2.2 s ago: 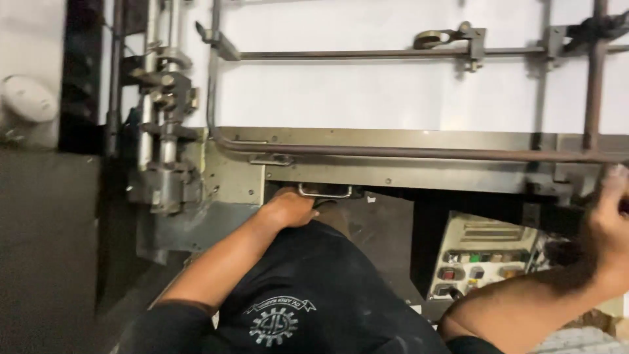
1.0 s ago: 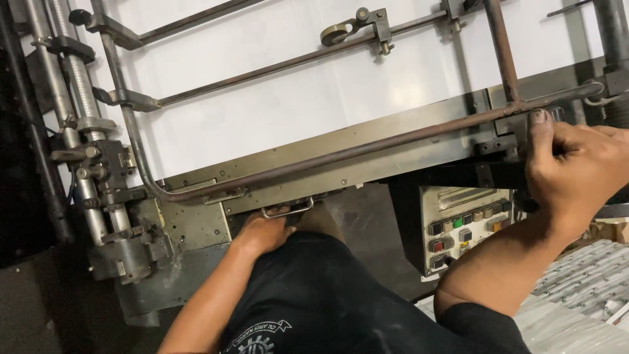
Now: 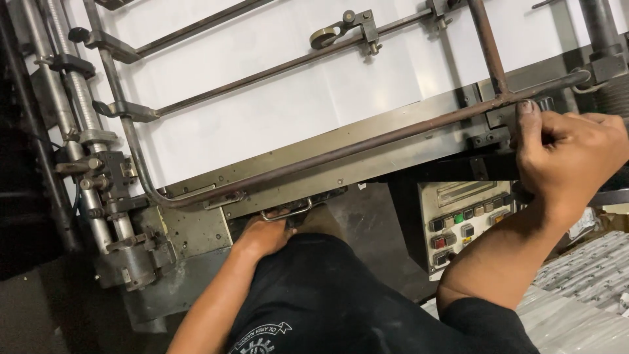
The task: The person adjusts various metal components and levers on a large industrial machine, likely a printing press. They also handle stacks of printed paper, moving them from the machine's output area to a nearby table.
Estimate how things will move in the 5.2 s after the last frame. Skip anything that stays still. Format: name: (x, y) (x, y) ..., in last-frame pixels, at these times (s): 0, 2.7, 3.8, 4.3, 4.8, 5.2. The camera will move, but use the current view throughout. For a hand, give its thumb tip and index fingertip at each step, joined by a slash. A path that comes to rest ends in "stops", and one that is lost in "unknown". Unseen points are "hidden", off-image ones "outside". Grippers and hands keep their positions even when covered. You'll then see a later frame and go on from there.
left hand: (294, 230)/(286, 211) (283, 219)/(273, 210) (284, 217)/(272, 204) (283, 217)/(272, 206) (277, 220)/(269, 197) (274, 225)/(267, 201)

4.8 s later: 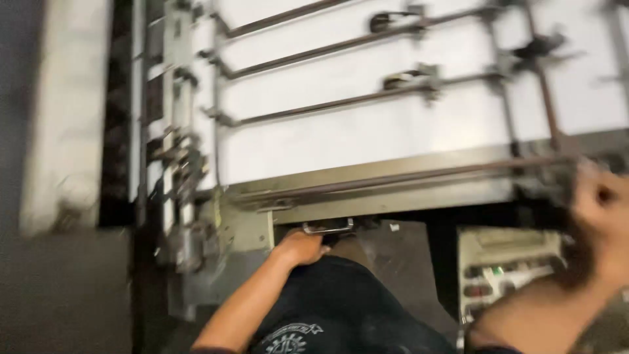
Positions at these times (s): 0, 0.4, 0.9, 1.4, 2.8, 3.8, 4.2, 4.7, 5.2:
left hand: (328, 251)/(324, 229) (325, 257)/(321, 234) (309, 256)/(312, 255) (307, 257)/(314, 253) (321, 259)/(322, 254) (330, 260)/(325, 242) (332, 259)/(326, 241) stops

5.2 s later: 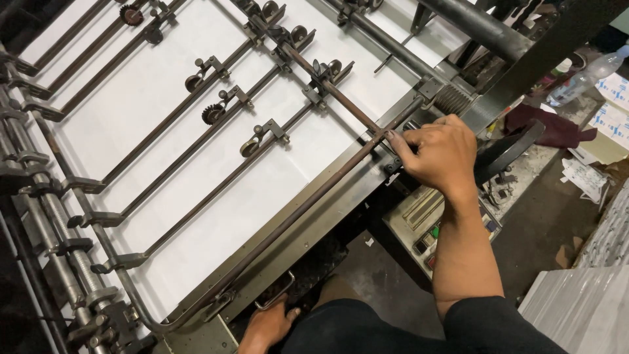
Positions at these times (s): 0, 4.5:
left hand: (297, 310)/(283, 297) (282, 312)/(271, 305)
right hand: (390, 135)/(402, 141) (414, 133)/(413, 145)

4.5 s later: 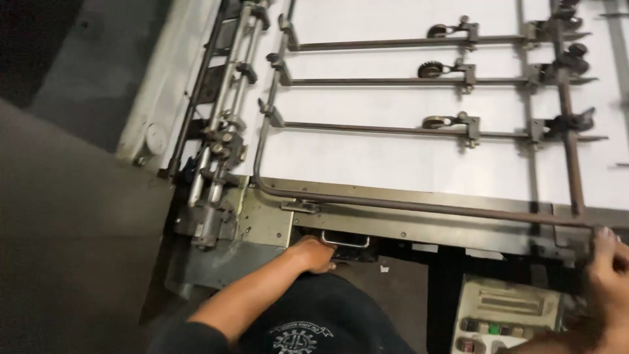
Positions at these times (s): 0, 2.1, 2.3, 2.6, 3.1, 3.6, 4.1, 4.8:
right hand: (601, 257)/(582, 264) (599, 281)/(602, 287) (571, 262)/(573, 270) (576, 260)/(582, 272) (585, 261)/(585, 266) (595, 264)/(599, 283) (589, 256)/(586, 269) (559, 260)/(578, 272)

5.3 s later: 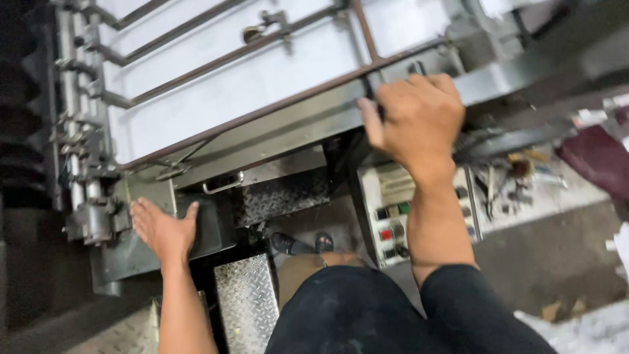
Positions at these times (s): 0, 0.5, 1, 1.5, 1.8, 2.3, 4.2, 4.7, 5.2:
left hand: (198, 201)/(140, 194) (198, 214)/(140, 209) (200, 215)/(143, 210) (197, 217)/(139, 212) (194, 211)/(134, 206) (184, 207)/(124, 201) (195, 212)/(133, 211) (192, 213)/(131, 210) (186, 212)/(121, 211)
right hand: (369, 97)/(389, 107) (360, 98)/(379, 108) (358, 98)/(379, 110) (361, 98)/(379, 113) (358, 94)/(374, 109) (372, 104)/(377, 108) unknown

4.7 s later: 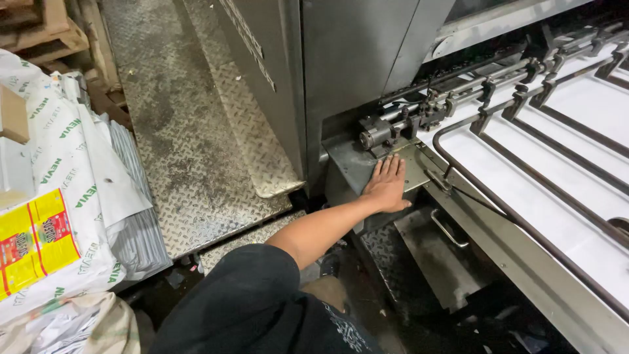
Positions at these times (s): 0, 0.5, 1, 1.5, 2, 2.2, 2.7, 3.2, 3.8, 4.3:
left hand: (408, 204)/(402, 159) (407, 198)/(399, 152) (401, 199)/(398, 154) (394, 201)/(389, 156) (390, 201)/(385, 156) (387, 201)/(382, 156) (402, 193)/(400, 147) (408, 192)/(405, 145) (408, 191)/(405, 145) unknown

